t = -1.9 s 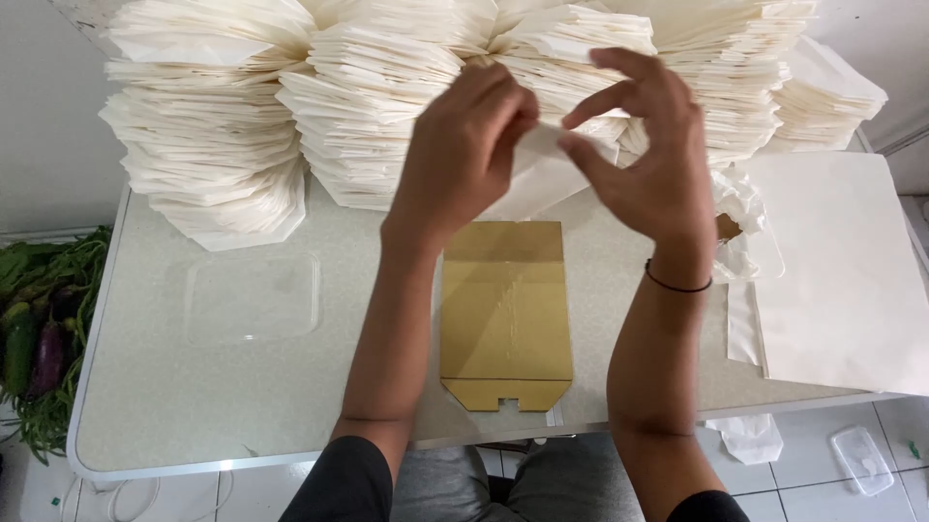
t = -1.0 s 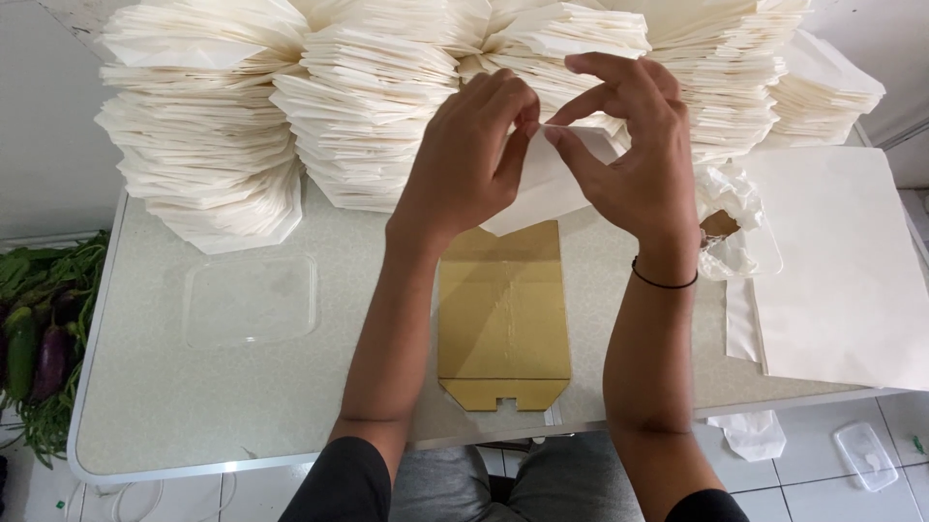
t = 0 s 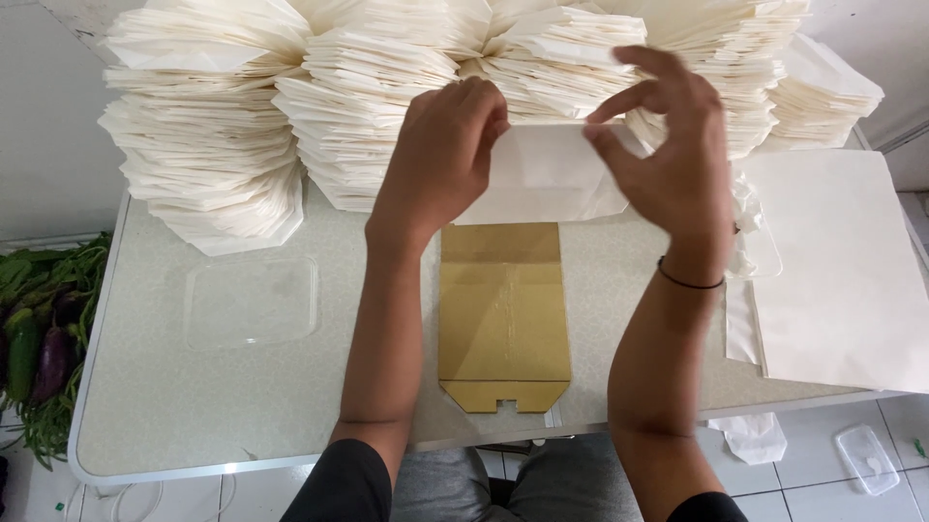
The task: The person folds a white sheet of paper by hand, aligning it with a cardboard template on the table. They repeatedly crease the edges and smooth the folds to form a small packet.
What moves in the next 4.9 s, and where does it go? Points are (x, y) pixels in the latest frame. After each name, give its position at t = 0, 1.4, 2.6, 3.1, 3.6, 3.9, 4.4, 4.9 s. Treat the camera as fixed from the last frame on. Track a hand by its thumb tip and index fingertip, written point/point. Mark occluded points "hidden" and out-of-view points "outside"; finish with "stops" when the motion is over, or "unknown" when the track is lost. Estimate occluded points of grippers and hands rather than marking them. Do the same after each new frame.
folded white paper packet: (546, 173) (550, 152) (569, 146) (542, 178) (540, 181) (535, 188) (529, 186) (517, 159)
left hand: (487, 125)/(493, 134) (520, 165)/(493, 100) (523, 112)/(525, 119) (533, 121)/(531, 137) (508, 112)/(510, 122) (549, 133)/(538, 135) (533, 128)/(528, 127) (473, 86)/(478, 96)
right hand: (586, 123)/(608, 71) (567, 141)/(606, 66) (622, 75)/(688, 9) (551, 125)/(588, 43) (568, 116)/(608, 40) (549, 130)/(561, 80) (555, 133)/(582, 53) (599, 122)/(633, 50)

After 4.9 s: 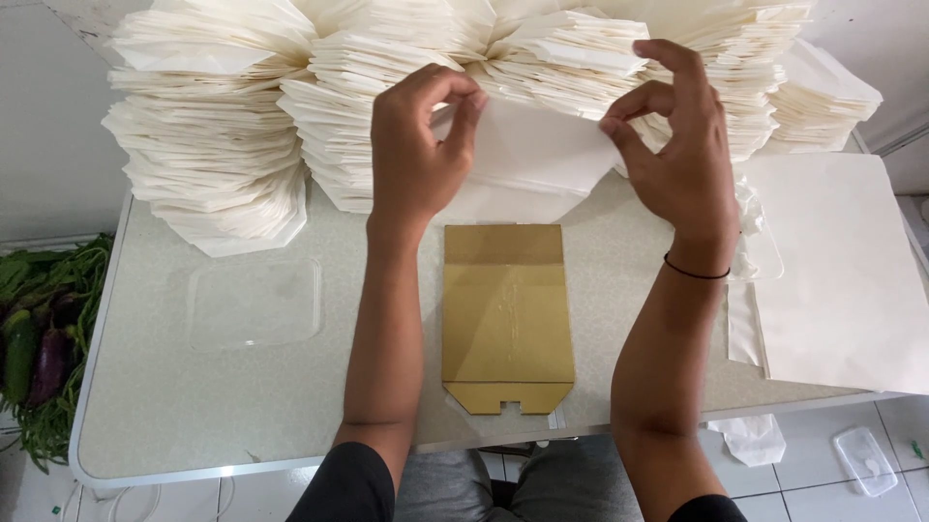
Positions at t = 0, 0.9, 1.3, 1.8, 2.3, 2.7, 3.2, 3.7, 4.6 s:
folded white paper packet: (523, 162) (537, 164) (553, 177) (554, 199) (550, 200) (545, 194) (543, 193) (547, 191) (553, 195)
left hand: (481, 90)/(485, 100) (530, 131)/(531, 122) (533, 126)/(526, 135) (543, 133)/(538, 142) (532, 139)/(531, 152) (519, 132)/(519, 143) (513, 125)/(509, 141) (523, 121)/(514, 139) (545, 133)/(539, 144)
right hand: (603, 126)/(639, 55) (565, 151)/(585, 110) (579, 136)/(619, 52) (562, 142)/(589, 64) (562, 132)/(589, 66) (570, 128)/(583, 121) (573, 126)/(606, 65) (579, 123)/(626, 55) (554, 137)/(582, 70)

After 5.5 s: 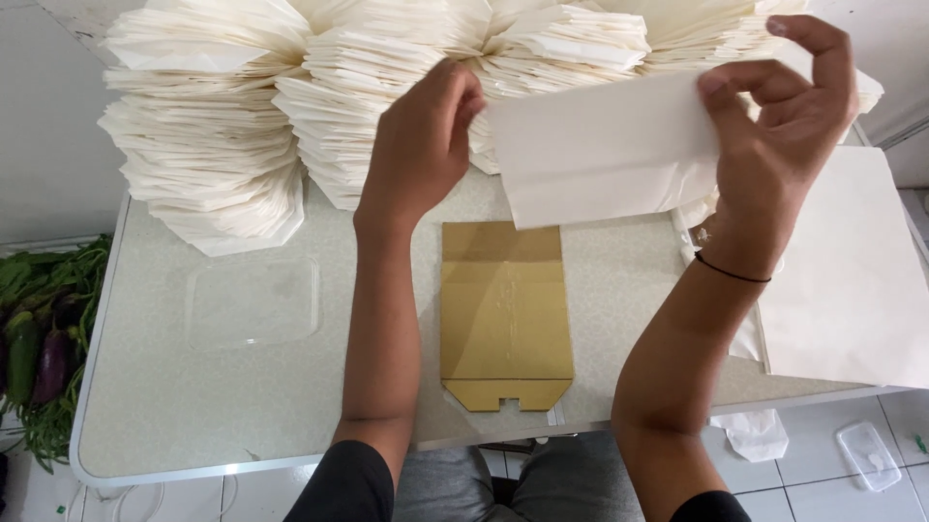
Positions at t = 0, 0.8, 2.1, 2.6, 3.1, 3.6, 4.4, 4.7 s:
folded white paper packet: (610, 151) (599, 65) (546, 172) (551, 179) (540, 169) (547, 157) (549, 174) (550, 178)
left hand: (474, 102)/(470, 110) (561, 130)/(526, 60) (543, 123)/(535, 132) (544, 124)/(536, 132) (524, 123)/(517, 133) (504, 110)/(497, 126) (523, 119)/(519, 136) (533, 123)/(527, 137)
right hand: (700, 78)/(771, 37) (693, 69)/(752, 34) (571, 120)/(614, 50) (571, 122)/(610, 56) (593, 119)/(640, 50) (619, 102)/(672, 37) (589, 110)/(629, 61) (564, 118)/(616, 44)

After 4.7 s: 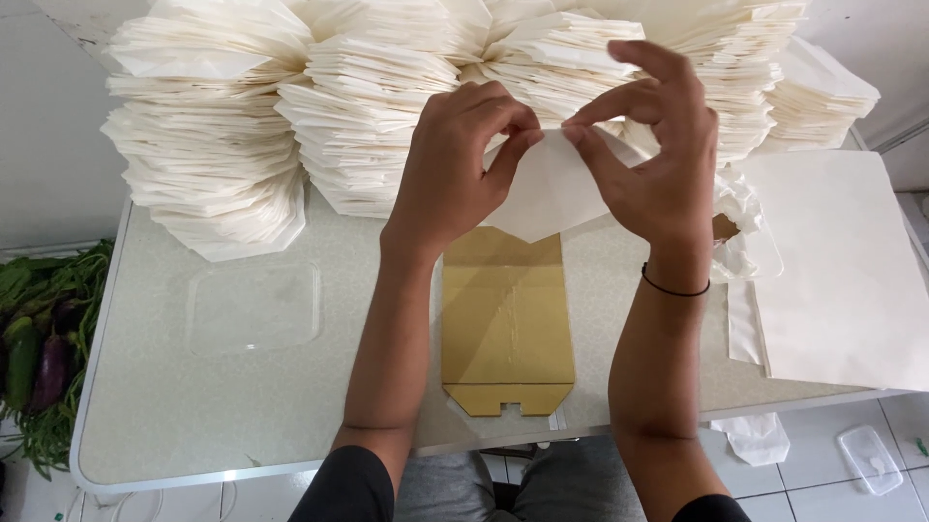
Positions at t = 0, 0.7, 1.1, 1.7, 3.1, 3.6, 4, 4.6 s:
folded white paper packet: (552, 183) (607, 153) (660, 96) (594, 77) (539, 40) (512, 38) (480, 39) (533, 47)
left hand: (535, 129)/(529, 142) (480, 118)/(479, 129) (440, 123)/(452, 121) (529, 120)/(505, 157) (531, 103)/(522, 120) (535, 106)/(527, 155) (535, 106)/(532, 120) (556, 126)/(539, 143)
right hand: (565, 124)/(617, 52) (705, 77)/(795, 43) (825, 58)/(880, 56) (733, 63)/(765, 49) (555, 111)/(643, 22) (611, 77)/(683, 13) (573, 99)/(635, 19) (587, 89)/(617, 28)

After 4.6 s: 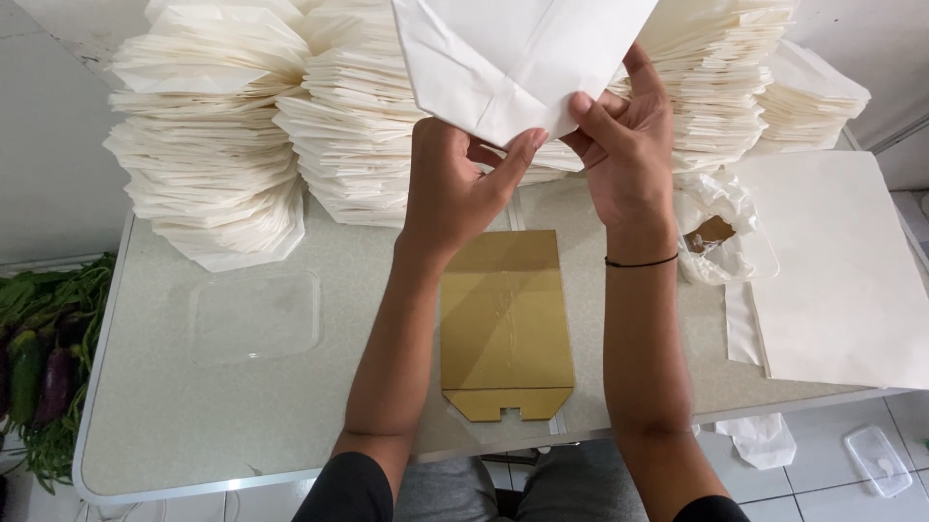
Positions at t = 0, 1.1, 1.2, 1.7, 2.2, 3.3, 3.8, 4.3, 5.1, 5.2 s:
folded white paper packet: (520, 55) (588, 91) (557, 142) (534, 199) (525, 203) (522, 190) (518, 191) (501, 173) (488, 115) (484, 93)
left hand: (543, 131)/(529, 148) (506, 139)/(490, 153) (501, 123)/(502, 126) (522, 142)/(515, 154) (513, 139)/(511, 156) (495, 128)/(497, 144) (499, 146)/(502, 152) (460, 114)/(463, 122) (366, 70)/(376, 81) (336, 64)/(338, 61)
right hand: (574, 95)/(603, 34) (811, 63)/(865, 67) (804, 46)/(882, 46) (565, 134)/(615, 52) (558, 130)/(570, 116) (545, 137)/(570, 92) (530, 142)/(550, 96) (556, 127)/(610, 49) (633, 96)/(693, 28) (595, 124)/(664, 33)

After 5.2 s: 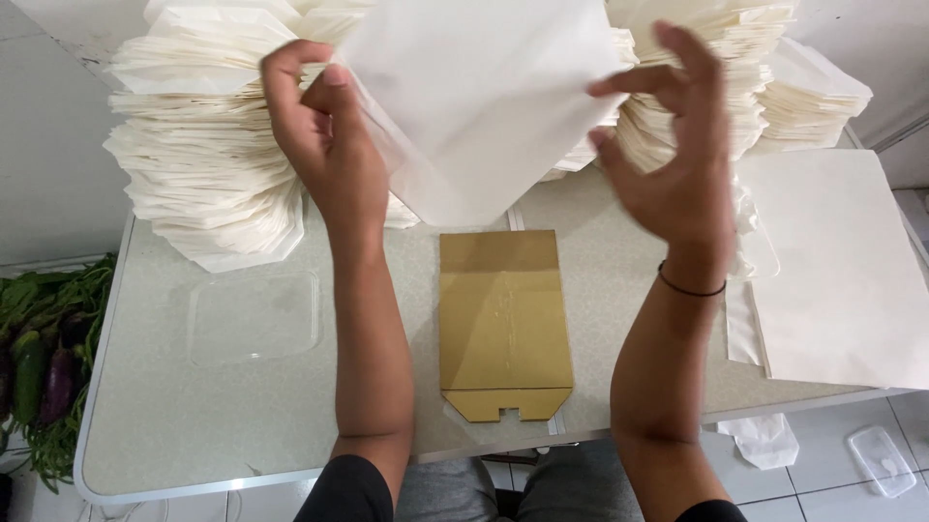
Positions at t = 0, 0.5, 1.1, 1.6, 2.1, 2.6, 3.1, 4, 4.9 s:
folded white paper packet: (479, 94) (477, 135) (514, 180) (522, 189) (504, 153) (525, 168) (539, 170) (542, 188) (538, 190)
left hand: (330, 66)/(333, 63) (390, 75)/(405, 69) (500, 125)/(498, 132) (520, 135)/(515, 147) (423, 93)/(428, 107) (525, 130)/(521, 128) (499, 120)/(502, 133) (529, 138)/(521, 154) (535, 139)/(525, 148)
right hand: (591, 124)/(659, 33) (559, 121)/(589, 80) (547, 141)/(567, 65) (530, 138)/(568, 62) (641, 97)/(718, 26) (530, 142)/(584, 56) (571, 126)/(582, 122) (553, 133)/(568, 107) (540, 138)/(575, 72)

